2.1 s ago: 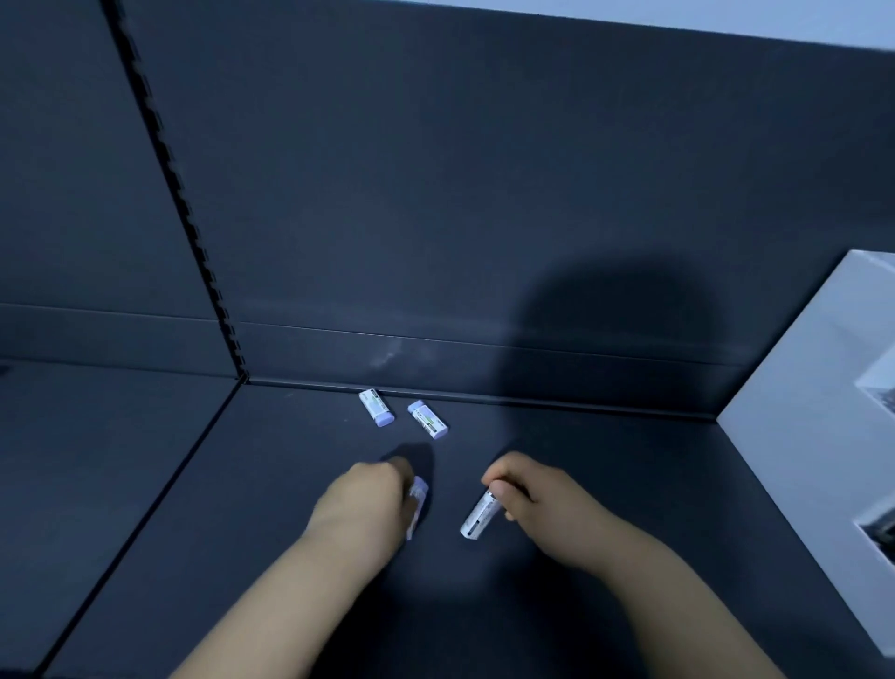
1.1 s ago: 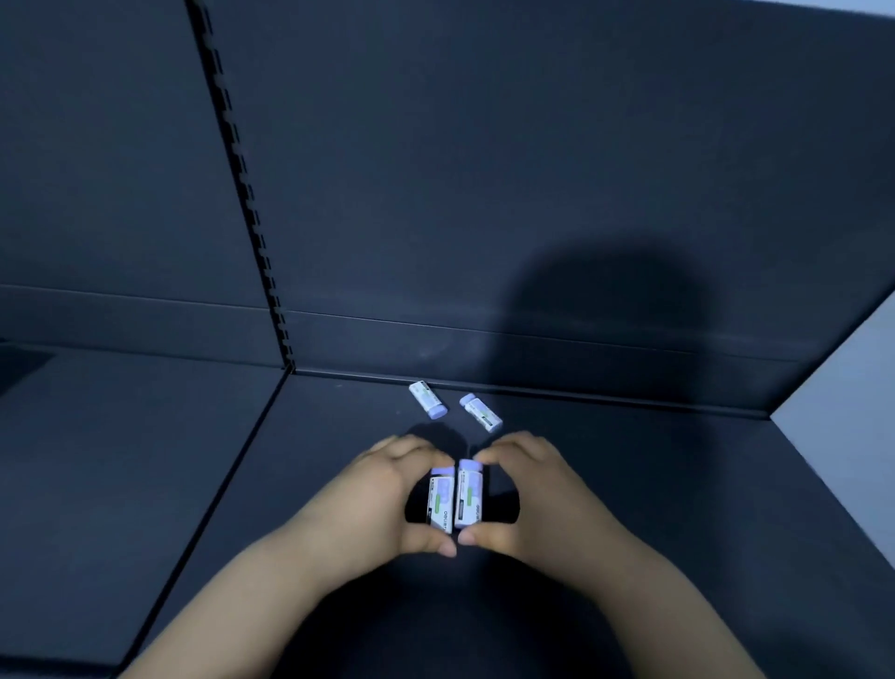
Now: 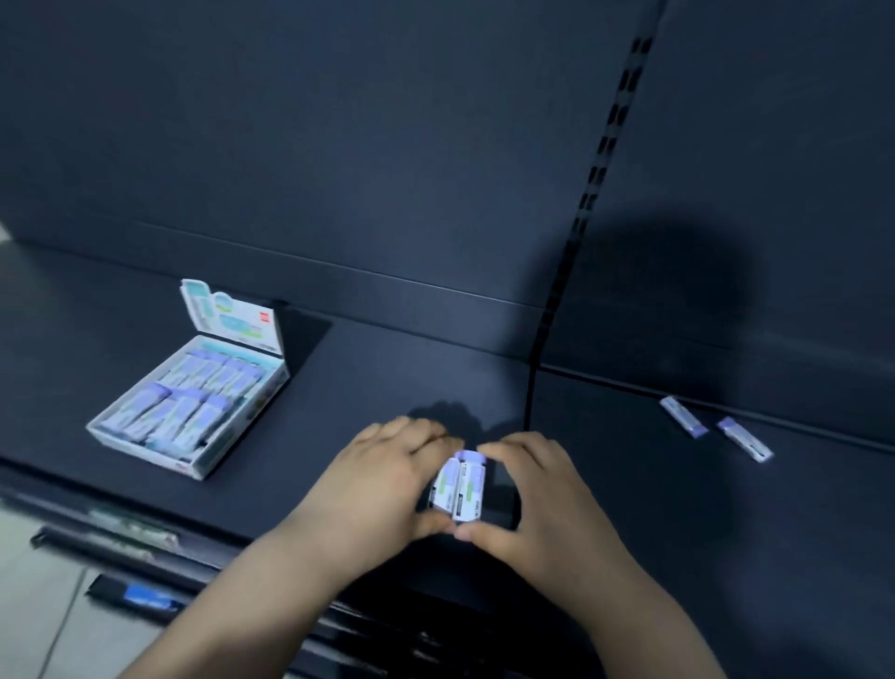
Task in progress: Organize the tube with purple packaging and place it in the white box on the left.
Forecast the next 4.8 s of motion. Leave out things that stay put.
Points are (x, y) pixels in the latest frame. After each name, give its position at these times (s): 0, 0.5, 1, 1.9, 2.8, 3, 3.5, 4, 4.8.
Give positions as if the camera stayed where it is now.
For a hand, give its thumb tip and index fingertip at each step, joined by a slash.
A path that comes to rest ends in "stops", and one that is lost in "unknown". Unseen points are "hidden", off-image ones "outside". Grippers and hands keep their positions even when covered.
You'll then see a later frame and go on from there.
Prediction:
purple wrapped eraser: (446, 484) (263, 394) (179, 376) (169, 370) hidden hidden hidden hidden hidden
purple wrapped eraser: (470, 486) (264, 388) (256, 388) stops
left hand: (461, 541)/(461, 457) (247, 421)/(275, 355) (140, 396)/(194, 364) (129, 387)/(184, 370) (533, 444)/(538, 389) (552, 454)/(553, 397) (594, 469)/(598, 418) (699, 449)/(697, 414) (703, 401)/(703, 382)
right hand: (446, 531)/(461, 450) (218, 416)/(262, 350) (210, 395)/(267, 346) (224, 371)/(259, 341) (520, 464)/(537, 407) (550, 476)/(562, 417) (637, 498)/(649, 453) (785, 464)/(780, 439) (752, 439)/(793, 462)

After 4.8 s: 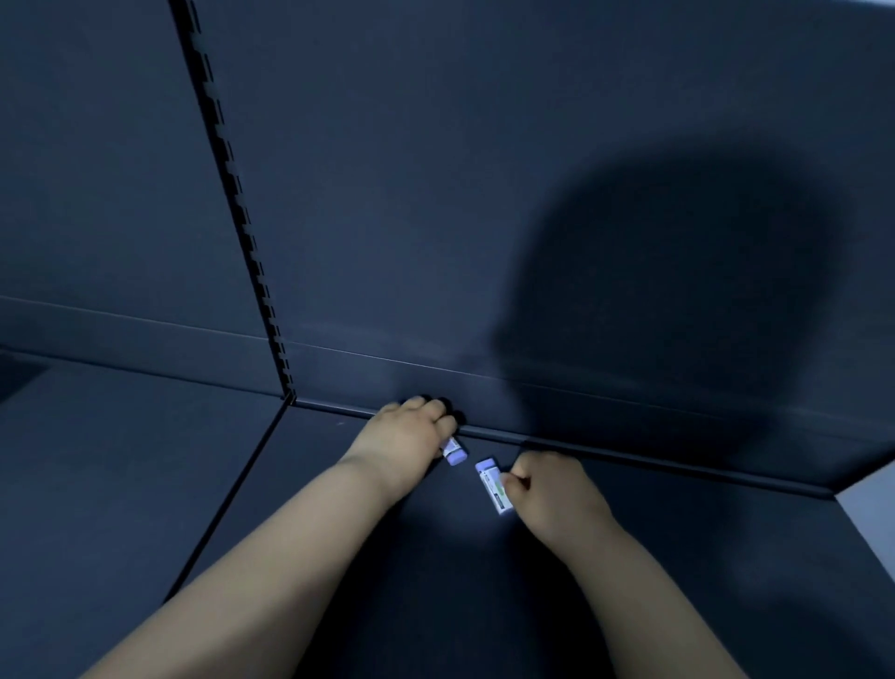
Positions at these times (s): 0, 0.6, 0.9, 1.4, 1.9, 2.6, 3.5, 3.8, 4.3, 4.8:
purple wrapped eraser: (452, 448) (437, 517) (426, 547) (386, 556) outside outside outside outside stops
purple wrapped eraser: (494, 486) (479, 518) (472, 546) (427, 553) (26, 552) outside outside outside stops
left hand: (450, 430)/(462, 407) (438, 512)/(434, 496) (430, 565)/(443, 479) (395, 591)/(421, 501) outside/(41, 496) outside outside outside outside outside
right hand: (503, 468)/(531, 493) (477, 512)/(471, 473) (460, 594)/(472, 492) (408, 602)/(420, 521) outside/(20, 510) outside outside outside outside outside

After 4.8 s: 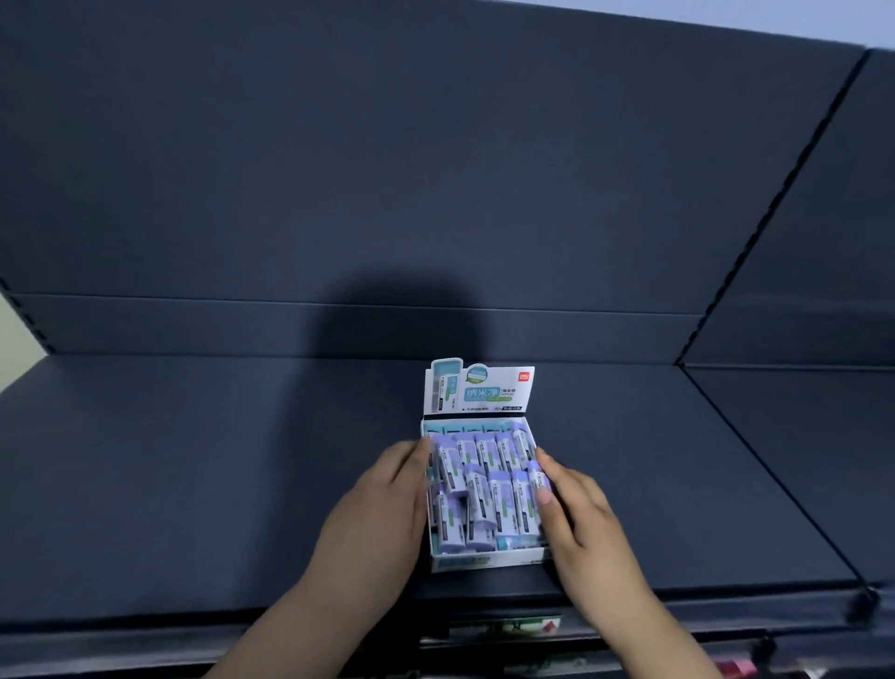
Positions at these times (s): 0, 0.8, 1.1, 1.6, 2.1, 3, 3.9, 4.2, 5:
purple wrapped eraser: (452, 466) (443, 457) (444, 459) (446, 463) (451, 470) (496, 437) (459, 437) stops
left hand: (414, 481)/(431, 432) (424, 509)/(437, 435) (435, 508)/(435, 435) (437, 500)/(449, 427) (390, 477)/(427, 447) (428, 504)/(461, 473) (395, 505)/(447, 472) (407, 527)/(461, 487) (442, 518)/(452, 480)
right hand: (539, 486)/(530, 445) (530, 487)/(523, 445) (492, 449)/(485, 422) (497, 434)/(474, 416) (439, 487)/(446, 431) (489, 461)/(491, 408) (442, 513)/(439, 443) (506, 449)/(501, 465) (495, 433)/(492, 433)

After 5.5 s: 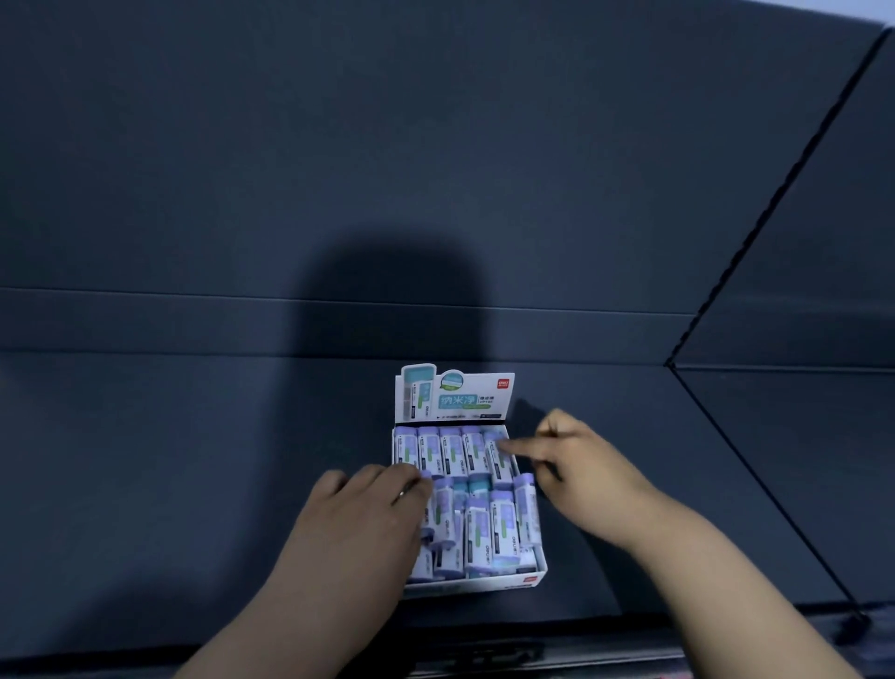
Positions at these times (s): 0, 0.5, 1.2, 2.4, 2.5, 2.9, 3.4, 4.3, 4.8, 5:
purple wrapped eraser: (443, 512) (443, 512) (443, 512) (416, 516) (415, 512) (410, 514) (416, 517) (438, 511) stops
purple wrapped eraser: hidden hidden hidden hidden hidden hidden hidden (469, 477) (429, 447) (429, 447)
purple wrapped eraser: (427, 511) (425, 513) (423, 514) (386, 506) (388, 507) (387, 503) (394, 510) stops
left hand: (405, 534)/(422, 495) (410, 527)/(423, 494) (424, 533)/(431, 515) (398, 536)/(392, 482) (399, 536)/(393, 484) (398, 531)/(395, 480) (405, 540)/(403, 480) (408, 549)/(411, 492) stops
right hand: (535, 457)/(489, 431) (512, 511)/(501, 436) (497, 471)/(481, 429) (450, 541)/(420, 527) (449, 533)/(414, 521) (457, 577)/(422, 528) (422, 569)/(427, 482) (457, 502)/(467, 438) (442, 479)/(449, 434) (471, 573)/(466, 484)

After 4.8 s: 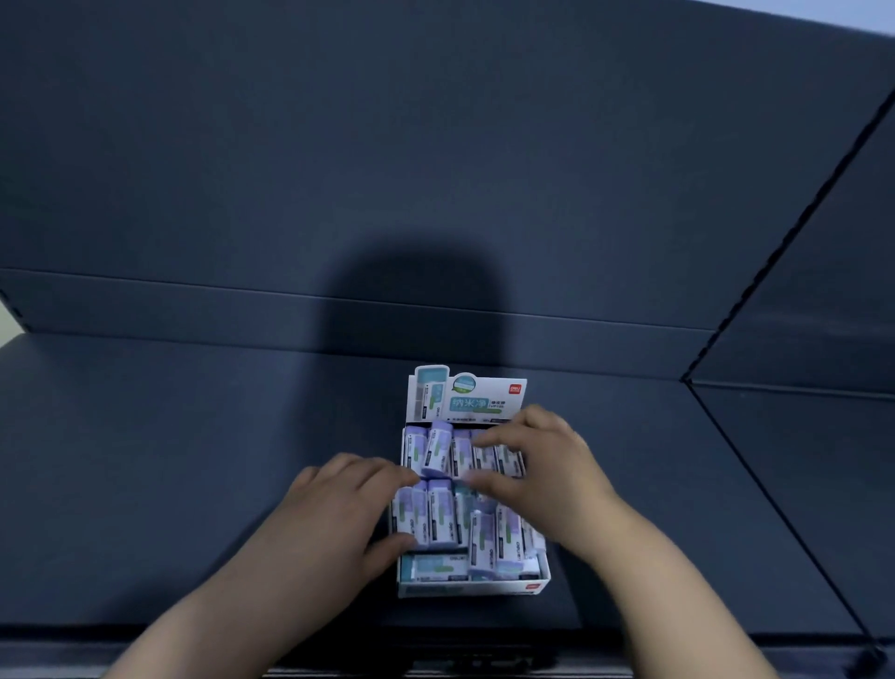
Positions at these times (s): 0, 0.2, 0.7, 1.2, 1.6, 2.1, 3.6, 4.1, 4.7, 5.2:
purple wrapped eraser: (531, 533) (531, 533) (531, 533) (531, 533) (531, 533) (526, 516) hidden hidden (523, 514) (523, 514)
purple wrapped eraser: (438, 448) (438, 448) (438, 448) (438, 448) (438, 448) (438, 448) (439, 448) (466, 453) (512, 548) (502, 553)
purple wrapped eraser: (404, 511) (405, 509) (421, 511) (424, 511) (424, 509) (424, 511) (432, 535) (441, 543) (437, 558) (447, 556)
left hand: (413, 543)/(419, 486) (415, 546)/(419, 485) (433, 540)/(436, 481) (439, 536)/(433, 483) (445, 548)/(427, 491) (435, 557)/(429, 483) (450, 572)/(423, 518) (414, 584)/(444, 557) (440, 541)/(462, 510) (438, 533)/(464, 518)
right hand: (450, 480)/(460, 436) (474, 576)/(473, 487) (468, 566)/(464, 490) (453, 533)/(447, 467) (491, 552)/(487, 472) (476, 532)/(469, 465) (443, 438)/(467, 431) (462, 454)/(482, 449) (510, 545)/(502, 517) (505, 554)/(496, 526)

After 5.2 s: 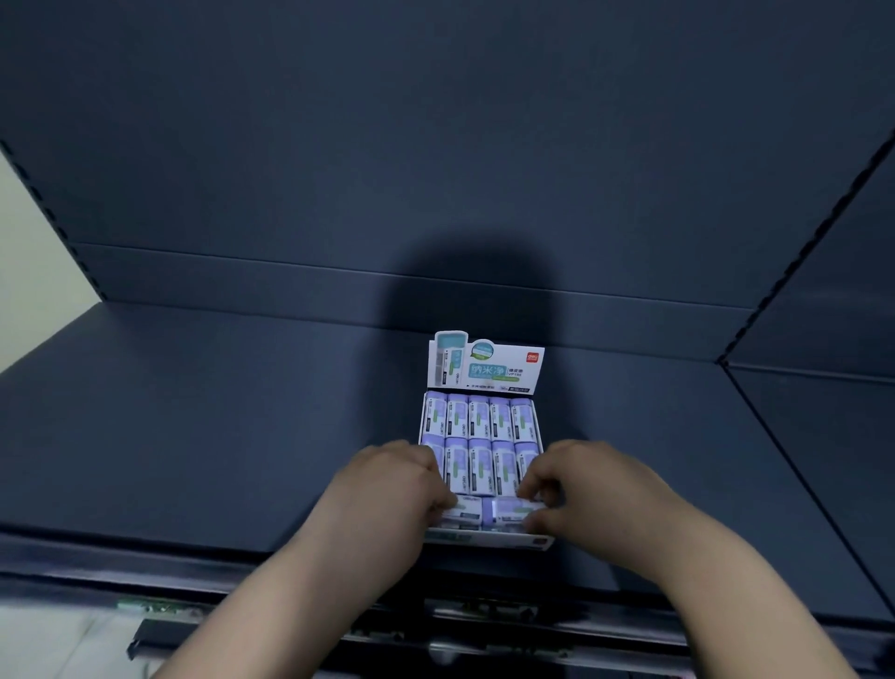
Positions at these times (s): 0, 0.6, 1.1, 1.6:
left hand: (450, 485)/(477, 474) (459, 482)/(464, 472) (424, 429)/(429, 448) (426, 437)/(429, 452)
right hand: (513, 509)/(507, 484) (522, 517)/(524, 516) (539, 438)/(541, 467) (550, 446)/(543, 472)

